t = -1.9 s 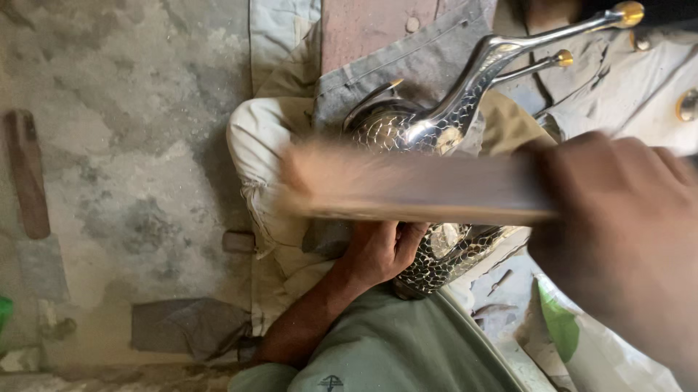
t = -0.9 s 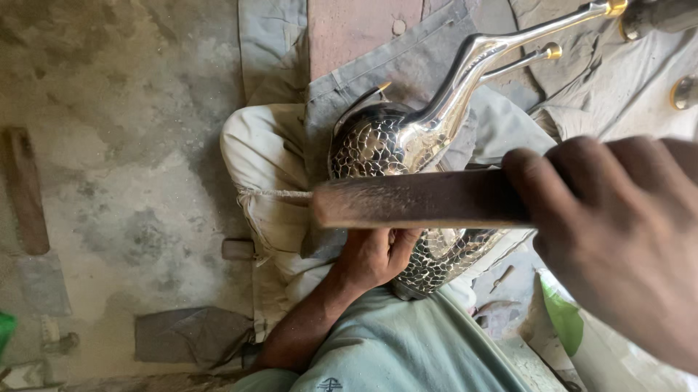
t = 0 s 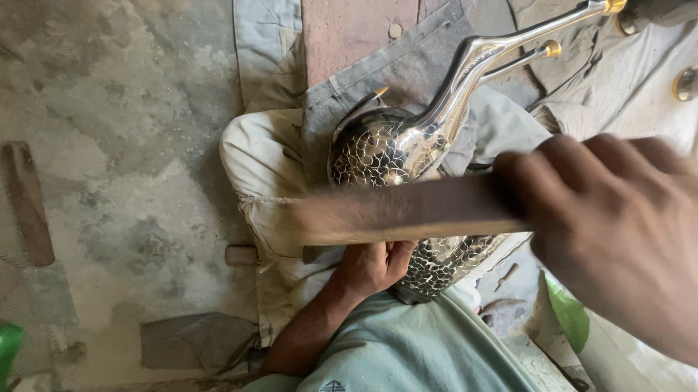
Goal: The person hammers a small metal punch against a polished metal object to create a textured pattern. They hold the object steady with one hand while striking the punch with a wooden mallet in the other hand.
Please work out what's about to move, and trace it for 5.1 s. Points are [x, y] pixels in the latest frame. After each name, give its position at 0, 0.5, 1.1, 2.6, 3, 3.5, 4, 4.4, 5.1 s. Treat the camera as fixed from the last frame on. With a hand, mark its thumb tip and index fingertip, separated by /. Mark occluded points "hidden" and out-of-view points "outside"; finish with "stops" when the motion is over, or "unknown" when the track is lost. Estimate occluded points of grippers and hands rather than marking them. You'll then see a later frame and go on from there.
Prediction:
wooden mallet stick: [436, 208] [428, 210] [422, 176] [442, 203] [420, 214] [455, 217] [423, 229] [449, 225] [433, 197]
polished metal deer figurine: [411, 187] [410, 186] [422, 206] [413, 187] [413, 186] [409, 190] [401, 182] [397, 187] [404, 184]
left hand: [413, 238]/[402, 210] [414, 238]/[415, 236] [416, 240]/[412, 226] [421, 244]/[420, 223] [415, 250]/[416, 226] [419, 247]/[421, 224] [415, 228]/[412, 212] [401, 227]/[396, 216] [415, 228]/[410, 203]
right hand: [542, 214]/[515, 167] [521, 204]/[492, 158] [503, 186]/[515, 115] [533, 201]/[509, 155] [532, 204]/[508, 145] [559, 226]/[532, 173] [525, 204]/[524, 151] [561, 233]/[538, 178] [539, 202]/[520, 159]

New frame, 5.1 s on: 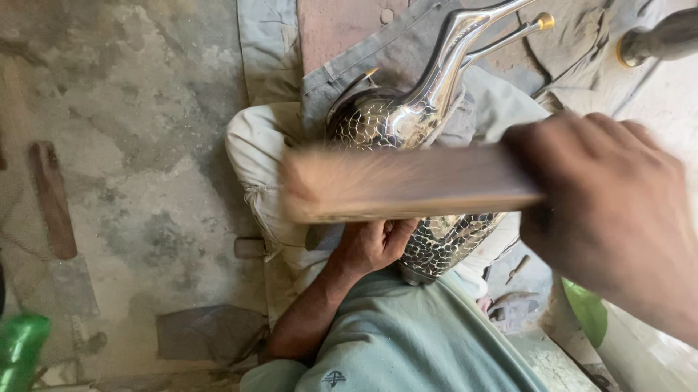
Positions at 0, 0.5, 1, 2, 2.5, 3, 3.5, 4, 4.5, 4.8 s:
wooden mallet stick: [431, 183] [454, 163] [447, 151] [443, 228] [434, 216] [445, 215] [581, 115] [554, 122] [546, 144] [599, 90]
small metal punch: hidden hidden [399, 208] hidden hidden hidden [278, 212] [306, 206] [322, 193] [362, 186]
polished metal deer figurine: [406, 174] [424, 201] [425, 197] [400, 176] [396, 171] [398, 173] stops
left hand: [417, 218]/[412, 193] [422, 214]/[417, 198] [422, 216]/[416, 203] [419, 229]/[415, 205] [422, 233]/[425, 215] [411, 228]/[410, 207] [305, 209]/[282, 201] [334, 210]/[315, 197] [351, 204]/[331, 186] [385, 201]/[370, 184]
right hand: [538, 184]/[517, 140] [501, 186]/[508, 119] [504, 195]/[504, 137] [548, 232]/[536, 171] [522, 213]/[509, 161] [536, 232]/[527, 178] [534, 170]/[566, 157] [518, 174]/[542, 163] [526, 199]/[556, 185] [566, 164]/[590, 151]

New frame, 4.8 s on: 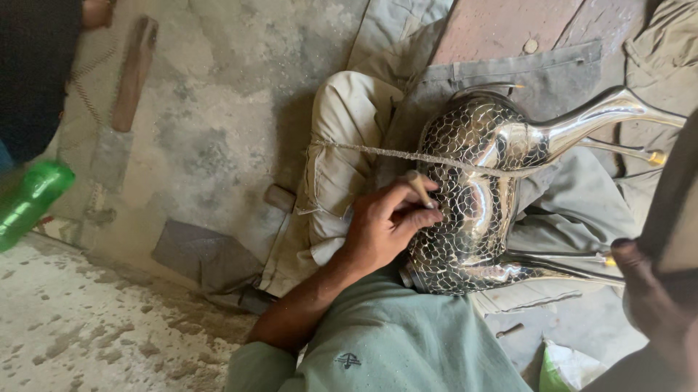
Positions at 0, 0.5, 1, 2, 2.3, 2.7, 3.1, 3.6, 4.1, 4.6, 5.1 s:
wooden mallet stick: [674, 207] [574, 154] [551, 184] [562, 206] [549, 219] [558, 219] [549, 221] [553, 226] [556, 222] [583, 236] [561, 247]
small metal punch: [422, 192] [439, 200] [445, 213] [447, 217] [445, 220] [441, 223] [443, 224] [445, 225] [446, 226] [448, 220] [449, 213]
left hand: [438, 215]/[431, 193] [451, 222]/[443, 201] [453, 229]/[446, 215] [454, 233]/[444, 220] [452, 233]/[447, 214] [443, 232]/[438, 217] [441, 234]/[435, 223] [443, 236]/[436, 224] [445, 235]/[441, 221] [446, 231]/[449, 214] [451, 239]/[453, 221]
right hand: [609, 260]/[636, 259] [624, 205]/[625, 165] [651, 205]/[626, 149] [668, 245]/[631, 185] [661, 256]/[617, 192] [666, 270]/[637, 201] [639, 258]/[614, 190] [627, 245]/[612, 220] [656, 255]/[635, 209] [676, 258]/[651, 203] [656, 289]/[633, 239]

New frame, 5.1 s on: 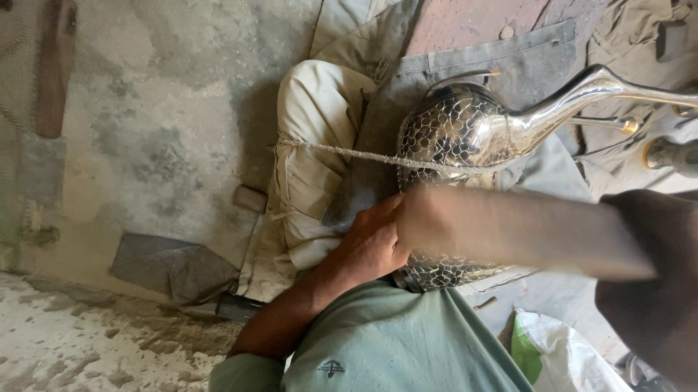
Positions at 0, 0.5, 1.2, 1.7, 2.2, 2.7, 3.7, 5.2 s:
wooden mallet stick: [534, 232] [585, 191] [547, 210] [553, 222] [565, 203] [639, 150] [535, 210] [593, 176]
small metal punch: [428, 207] [430, 201] [432, 208] [433, 213] [430, 201] [431, 199] hidden [346, 168]
left hand: [431, 231]/[432, 213] [437, 217]/[436, 199] [438, 225]/[447, 198] [435, 224]/[443, 199] [433, 221]/[433, 196] [437, 218]/[434, 193] [433, 221]/[433, 197] [368, 189]/[356, 172]
right hand: [619, 268]/[600, 223] [638, 244]/[620, 191] [638, 232]/[618, 181] [639, 258]/[634, 205] [600, 236]/[598, 216] [577, 223]/[581, 194] [607, 245]/[599, 181] [547, 199]/[559, 197]

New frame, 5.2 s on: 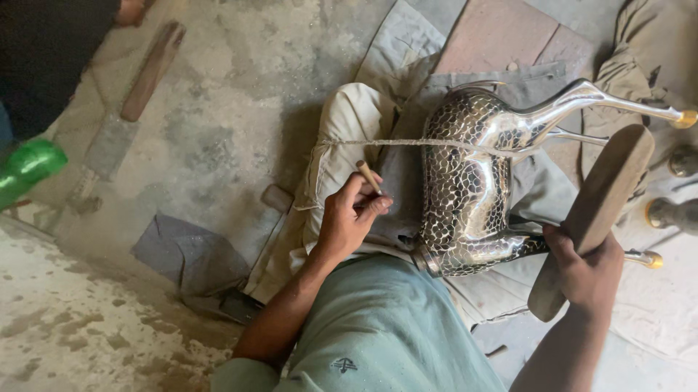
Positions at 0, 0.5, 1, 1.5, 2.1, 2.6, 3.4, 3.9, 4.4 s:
wooden mallet stick: [594, 212] [580, 237] [645, 207] [568, 94] [471, 127] [453, 160] [425, 157] [446, 174] [456, 181]
small metal punch: [370, 179] [399, 176] [415, 170] [438, 182] [433, 193] [426, 201] [427, 213] [424, 212] hidden
polished metal deer figurine: [469, 183] [469, 183] [472, 189] [474, 193] [461, 201] [467, 203] [473, 209] [472, 206] [476, 212]
left hand: [387, 199]/[378, 183] [414, 197]/[408, 179] [426, 198]/[424, 174] [441, 210]/[440, 189] [438, 219]/[435, 203] [434, 223]/[430, 207] [431, 232]/[430, 224] [430, 229]/[431, 218] [418, 219]/[422, 204]
right hand: [553, 232]/[565, 233] [539, 251]/[558, 255] [584, 247]/[619, 249] [570, 188]/[578, 153] [550, 162]/[529, 118] [513, 163]/[496, 147] [518, 179]/[499, 146] [523, 180]/[499, 159] [543, 199]/[531, 167]

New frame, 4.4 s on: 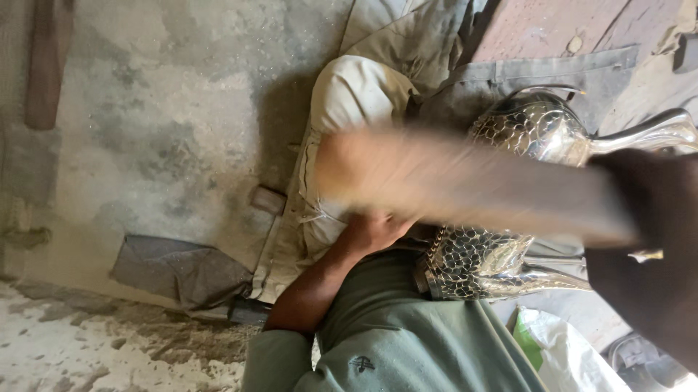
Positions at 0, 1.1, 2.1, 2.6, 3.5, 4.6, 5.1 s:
wooden mallet stick: [485, 187] [459, 173] [401, 157] [404, 147] [511, 186] [537, 189] [542, 193]
small metal punch: hidden [425, 206] [418, 207] [408, 201] hidden hidden [367, 183]
left hand: [430, 209]/[435, 192] [439, 220]/[434, 213] [432, 225]/[429, 216] [421, 218]/[416, 210] [293, 112]/[266, 92] unknown
right hand: [593, 220]/[583, 180] [515, 157]/[520, 152] [513, 184]/[514, 167] [526, 158]/[537, 136] [497, 232]/[524, 221] [511, 232]/[532, 221] [523, 241]/[547, 222]

